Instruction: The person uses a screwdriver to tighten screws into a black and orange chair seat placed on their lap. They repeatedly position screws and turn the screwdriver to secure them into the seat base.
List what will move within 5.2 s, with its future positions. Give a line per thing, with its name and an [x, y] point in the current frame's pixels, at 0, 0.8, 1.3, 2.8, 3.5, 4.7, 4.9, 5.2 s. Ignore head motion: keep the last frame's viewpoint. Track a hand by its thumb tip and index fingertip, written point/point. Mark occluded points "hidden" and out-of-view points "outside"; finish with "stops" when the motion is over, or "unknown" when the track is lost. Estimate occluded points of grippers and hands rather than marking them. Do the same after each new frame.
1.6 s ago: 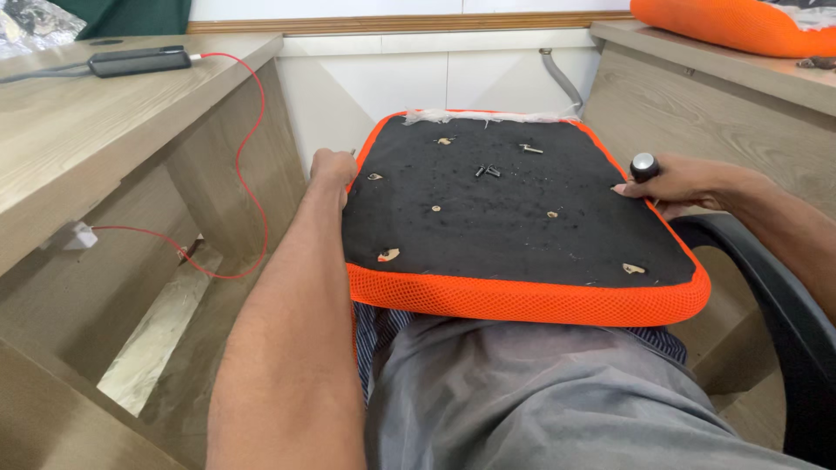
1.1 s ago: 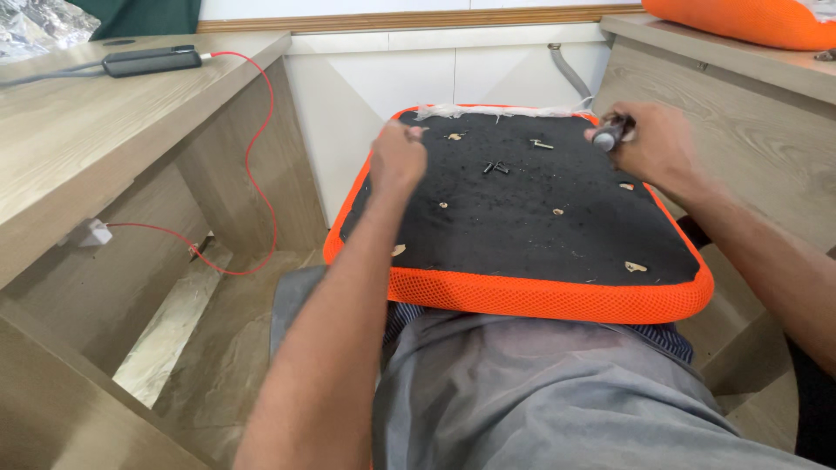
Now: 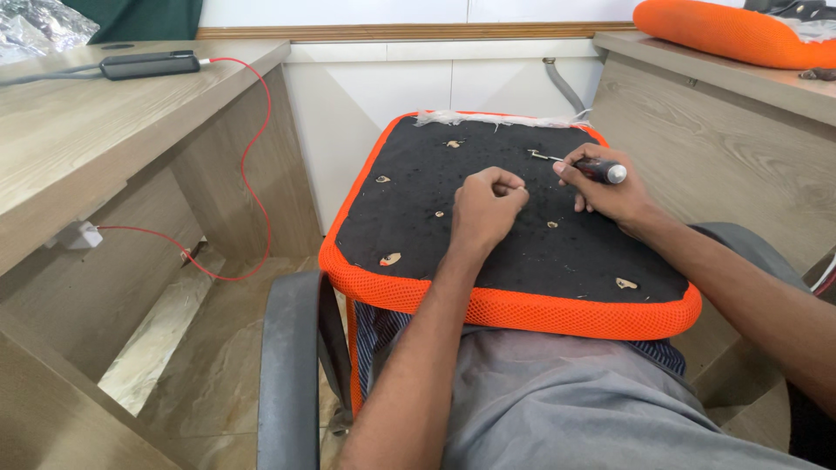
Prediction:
black and orange chair seat: [507, 209] [504, 211] [493, 205] [483, 193] stops
red and black screwdriver: [583, 166] [619, 167] [610, 167] [591, 169] stops
left hand: [521, 194]/[517, 188] [482, 210]/[470, 217] [440, 211]/[433, 215] [528, 243]/[529, 236] [532, 247]/[536, 243] [549, 254]/[528, 252] [554, 253]/[536, 259] [522, 262]/[537, 251]
right hand: [557, 168]/[561, 175] [595, 167]/[604, 170] [585, 167]/[593, 169] [565, 176]/[569, 168] [563, 181]/[566, 172] stops

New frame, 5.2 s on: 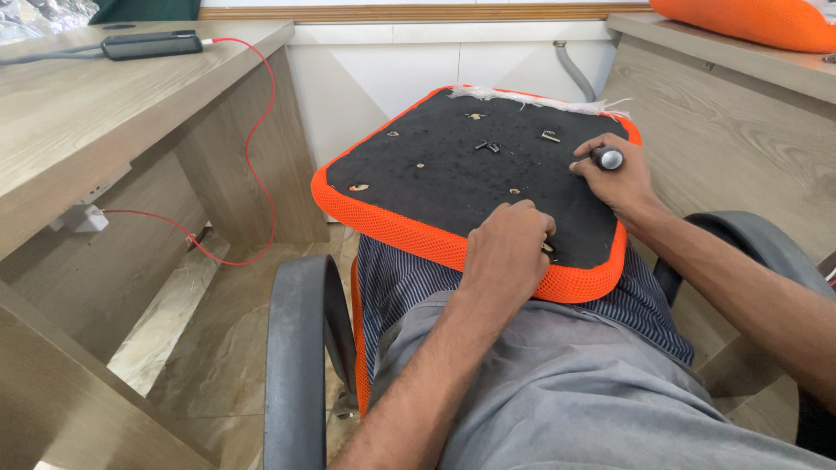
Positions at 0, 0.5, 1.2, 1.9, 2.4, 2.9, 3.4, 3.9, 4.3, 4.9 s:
red and black screwdriver: [601, 157] [601, 157] [600, 157] [616, 135] [589, 116] [575, 128] [560, 136] stops
left hand: [533, 246]/[548, 235] [557, 231]/[539, 232] [554, 239]/[540, 221] [546, 243]/[537, 202] [550, 243]/[527, 205] [548, 218]/[543, 214] [553, 211]/[544, 208] [559, 212]/[544, 212] [552, 206]/[549, 206] [553, 204]/[545, 206]
right hand: [574, 168]/[578, 158] [575, 168]/[577, 157] [575, 169]/[576, 158] [594, 126]/[593, 127] [569, 114]/[574, 151] [552, 127]/[564, 160] [584, 108]/[532, 109] [566, 116]/[543, 122] [579, 104]/[539, 98] [584, 117]/[548, 110]

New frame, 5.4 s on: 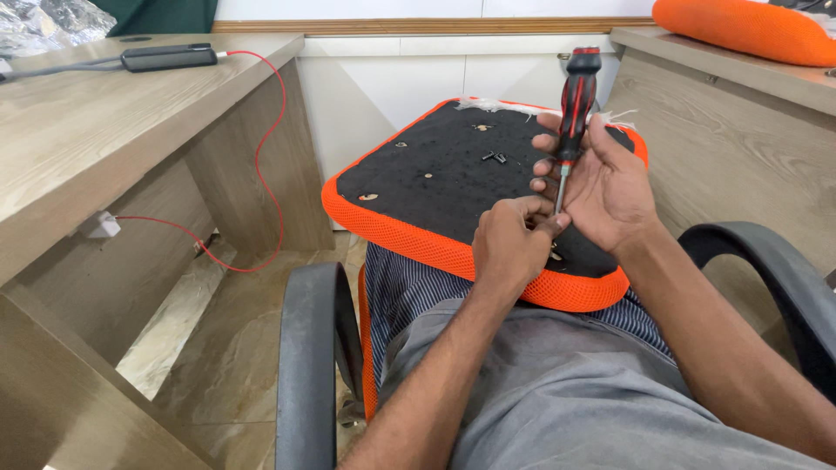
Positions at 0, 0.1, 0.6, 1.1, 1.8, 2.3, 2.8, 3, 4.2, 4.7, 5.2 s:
right hand: [600, 123]/[552, 129] [593, 122]/[553, 125] [610, 118]/[560, 123] [591, 121]/[549, 125] [589, 129]/[548, 129] [597, 122]/[561, 121] [581, 120]/[569, 119] [605, 115]/[555, 118] [566, 130]/[555, 118] [586, 116]/[554, 112] [612, 117]/[562, 120]

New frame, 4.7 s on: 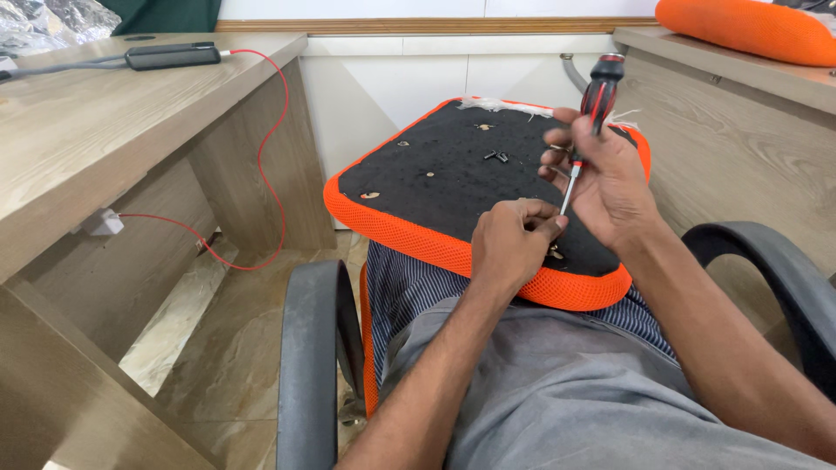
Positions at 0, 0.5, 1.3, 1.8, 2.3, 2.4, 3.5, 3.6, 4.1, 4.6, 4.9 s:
red and black screwdriver: [580, 151] [574, 154] [571, 154] [568, 156] [561, 157] [562, 157] [560, 156] [562, 157] [560, 158] [556, 162] [566, 161]
right hand: [589, 115]/[556, 111] [615, 116]/[565, 119] [597, 121]/[567, 124] [585, 125]/[562, 129] [597, 125]/[555, 127] [586, 127]/[554, 126] [583, 128]/[545, 125] [584, 130]/[558, 127] [598, 123]/[553, 126] [577, 139]/[551, 130] [584, 132]/[559, 121]

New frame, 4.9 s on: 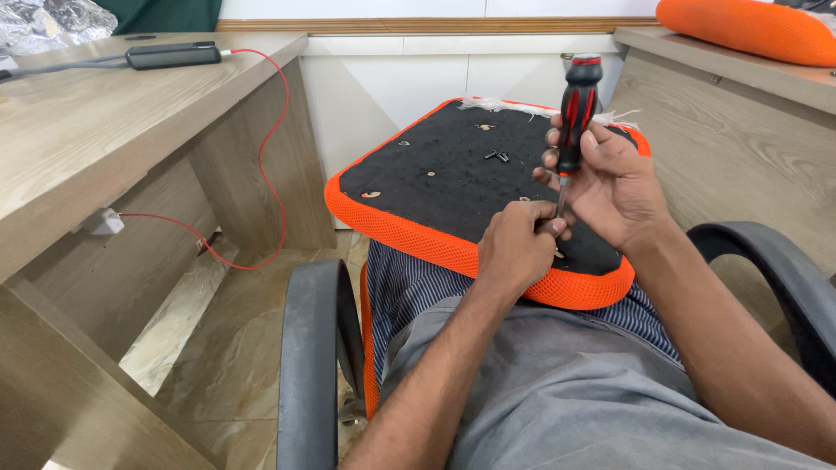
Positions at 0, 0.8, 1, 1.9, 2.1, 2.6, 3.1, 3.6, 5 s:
red and black screwdriver: [568, 159] [588, 158] [590, 157] [553, 159] [557, 159] [562, 162] [562, 164] [571, 167] [582, 170]
left hand: [561, 221]/[565, 223] [577, 220]/[564, 216] [573, 219]/[561, 217] [553, 214]/[554, 210] [550, 215]/[558, 216] [560, 214]/[554, 217] [571, 223]/[554, 226] [567, 221]/[565, 223] [569, 223]/[569, 220]
right hand: [586, 131]/[560, 119] [615, 126]/[598, 121] [601, 120]/[587, 106] [607, 106]/[553, 113] [579, 120]/[534, 125] [596, 121]/[553, 118] [580, 134]/[560, 127] [589, 148]/[556, 125] [597, 157]/[577, 127]

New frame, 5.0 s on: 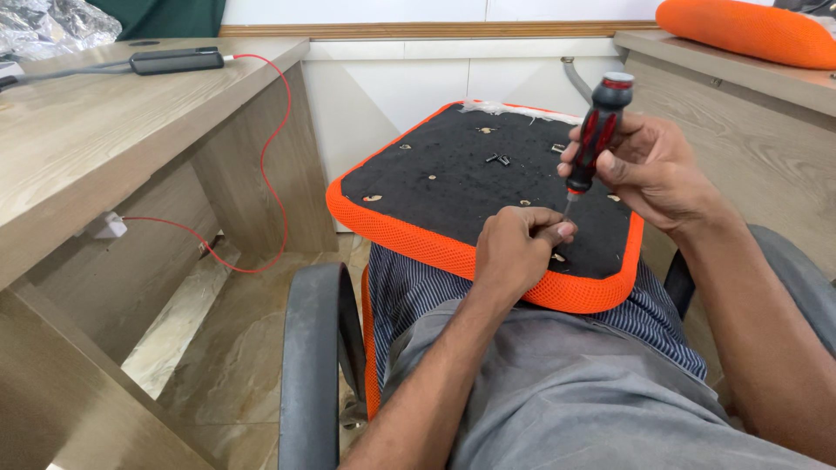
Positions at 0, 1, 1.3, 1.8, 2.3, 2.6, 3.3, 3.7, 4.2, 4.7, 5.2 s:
red and black screwdriver: [581, 174] [580, 175] [579, 174] [569, 173] [579, 162] [575, 170] [586, 177] [578, 175] [624, 142] [614, 149] [632, 154]
left hand: [569, 227]/[569, 224] [565, 226]/[571, 226] [564, 226]/[570, 226] [561, 225]/[564, 229] [561, 224]/[568, 228] [560, 225]/[566, 230] [560, 229]/[569, 230] [557, 229]/[568, 231] [507, 209]/[507, 197] [478, 228]/[485, 226] [431, 222]/[375, 209]
right hand: [596, 162]/[576, 132] [594, 162]/[574, 136] [592, 165]/[575, 138] [584, 157]/[553, 143] [566, 158]/[597, 151] [593, 148]/[565, 126] [604, 169]/[574, 152] [586, 176]/[576, 147] [631, 124]/[636, 112] [621, 126]/[631, 119] [632, 133]/[643, 133]

